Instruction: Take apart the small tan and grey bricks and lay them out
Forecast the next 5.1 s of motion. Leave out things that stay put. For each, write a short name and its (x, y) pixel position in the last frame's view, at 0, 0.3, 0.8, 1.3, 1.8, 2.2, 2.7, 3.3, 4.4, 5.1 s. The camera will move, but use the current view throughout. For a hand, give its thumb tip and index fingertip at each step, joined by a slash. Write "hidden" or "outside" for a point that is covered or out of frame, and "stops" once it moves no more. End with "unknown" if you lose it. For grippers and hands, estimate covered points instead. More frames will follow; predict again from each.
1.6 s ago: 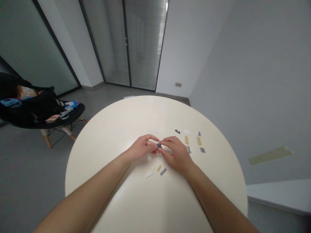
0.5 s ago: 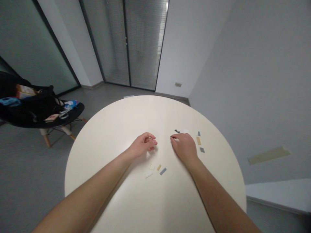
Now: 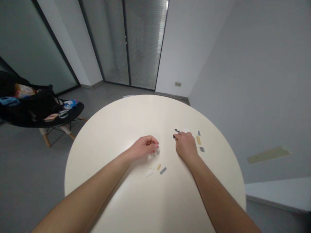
narrow tan brick: (159, 166) (159, 166) (159, 166) (159, 166) (159, 165) (158, 165) (154, 143) (153, 141) (155, 144) hidden
long grey brick: (163, 170) (163, 170) (163, 170) (163, 170) (163, 170) (163, 170) (162, 169) (162, 158) hidden hidden
left hand: (159, 146)/(157, 146) (159, 147)/(157, 147) (159, 160)/(162, 161) (158, 165)/(162, 164) (157, 169)/(164, 166) (155, 168)/(160, 166) (156, 145)/(154, 143) (156, 143)/(153, 142) (158, 146)/(155, 145) (158, 148)/(156, 143)
right hand: (177, 137)/(174, 137) (177, 138)/(174, 137) (177, 137)/(175, 135) (176, 136)/(174, 135) (176, 136)/(174, 134) (173, 137)/(171, 136) (166, 171)/(162, 170) (168, 159)/(164, 161) (178, 138)/(178, 142) (177, 139)/(176, 139)

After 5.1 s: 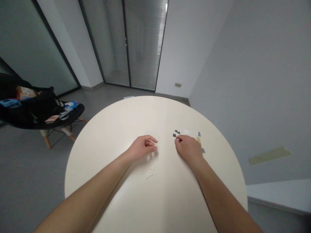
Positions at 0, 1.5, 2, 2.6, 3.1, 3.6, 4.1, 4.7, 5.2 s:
long white brick: (149, 175) (149, 175) (149, 175) (149, 175) (150, 171) (155, 170) (158, 148) (158, 146) (159, 143)
left hand: (158, 149)/(156, 144) (158, 155)/(158, 152) (156, 159)/(156, 155) (150, 179)/(143, 171) (147, 177)/(147, 174) (150, 167)/(151, 174) (156, 148)/(157, 152) (156, 147)/(158, 146) (154, 145)/(160, 141)
right hand: (178, 140)/(177, 140) (174, 142)/(173, 139) (175, 142)/(174, 139) (176, 141)/(174, 142) (174, 139)/(172, 139) (172, 139)/(170, 139) (161, 149)/(159, 149) (160, 149)/(160, 149) (163, 147)/(161, 146)

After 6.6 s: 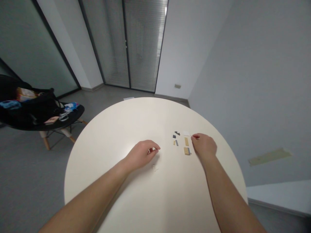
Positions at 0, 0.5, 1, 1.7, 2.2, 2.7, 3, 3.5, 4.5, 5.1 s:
small white brick: (156, 168) (156, 168) (156, 168) (156, 168) (157, 155) (160, 152) (161, 152) (161, 151) (177, 149) (177, 150)
left hand: (156, 150)/(160, 151) (156, 153)/(160, 155) (156, 174)/(158, 165) (152, 170)/(154, 169) (157, 158)/(156, 154) (159, 154)/(159, 152) (161, 154)/(161, 153) (158, 153)/(159, 155) (154, 152)/(157, 154) (154, 152)/(158, 154)
right hand: (193, 137)/(194, 138) (193, 136)/(191, 136) (194, 137)/(190, 135) (192, 135)/(187, 132) (163, 151)/(163, 151) (161, 153)/(160, 156) (163, 154)/(162, 156) (163, 152)/(161, 152) (179, 146)/(177, 148) (179, 147)/(177, 149)

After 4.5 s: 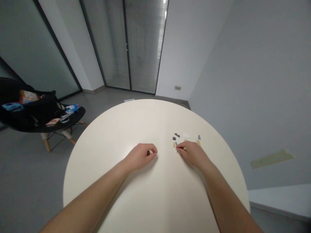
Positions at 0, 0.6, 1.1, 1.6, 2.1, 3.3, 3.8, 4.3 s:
left hand: (153, 154)/(157, 156) (153, 155)/(157, 156) (153, 152)/(156, 151) (150, 154)/(155, 145) (128, 195)/(133, 167) (128, 215)/(137, 182) (128, 215)/(137, 181) (126, 201)/(131, 183)
right hand: (178, 148)/(176, 150) (179, 149)/(176, 151) (179, 150)/(177, 152) (183, 143)/(180, 143) (186, 209)/(182, 179) (184, 222)/(180, 188) stops

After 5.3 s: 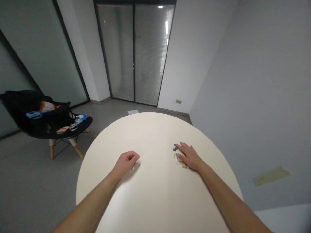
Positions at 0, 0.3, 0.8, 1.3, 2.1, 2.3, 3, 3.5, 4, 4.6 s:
bunch of tan, grey and white bricks: (181, 159) (162, 158) (126, 155) (128, 154) (122, 148) (124, 148) (127, 149) (129, 146) (129, 147) (126, 147)
left hand: (139, 156)/(138, 161) (137, 154)/(136, 160) (119, 144)/(120, 139) (115, 143)/(120, 138) (106, 141)/(111, 138) (113, 139)/(116, 136) (122, 157)/(122, 142) (135, 153)/(131, 137) (133, 141)/(133, 142) (133, 145)/(134, 142)
right hand: (177, 154)/(176, 145) (156, 150)/(156, 145) (121, 144)/(119, 142) (127, 167)/(129, 144) (124, 139)/(122, 135) (124, 155)/(123, 141) (134, 141)/(132, 141) (139, 139)/(137, 137) (142, 138)/(140, 135) (140, 138)/(139, 135)

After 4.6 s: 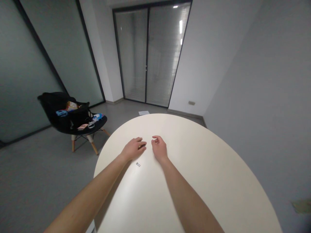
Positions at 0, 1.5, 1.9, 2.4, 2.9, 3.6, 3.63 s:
left hand: (146, 147)/(147, 144) (146, 146)/(144, 136) (145, 155)/(143, 139) (150, 206)/(151, 178) (151, 207)/(153, 180) (151, 205)/(153, 178) (151, 205)/(152, 178)
right hand: (154, 140)/(153, 138) (153, 141)/(153, 138) (165, 148)/(165, 142) (207, 214)/(207, 190) (204, 217)/(201, 192) stops

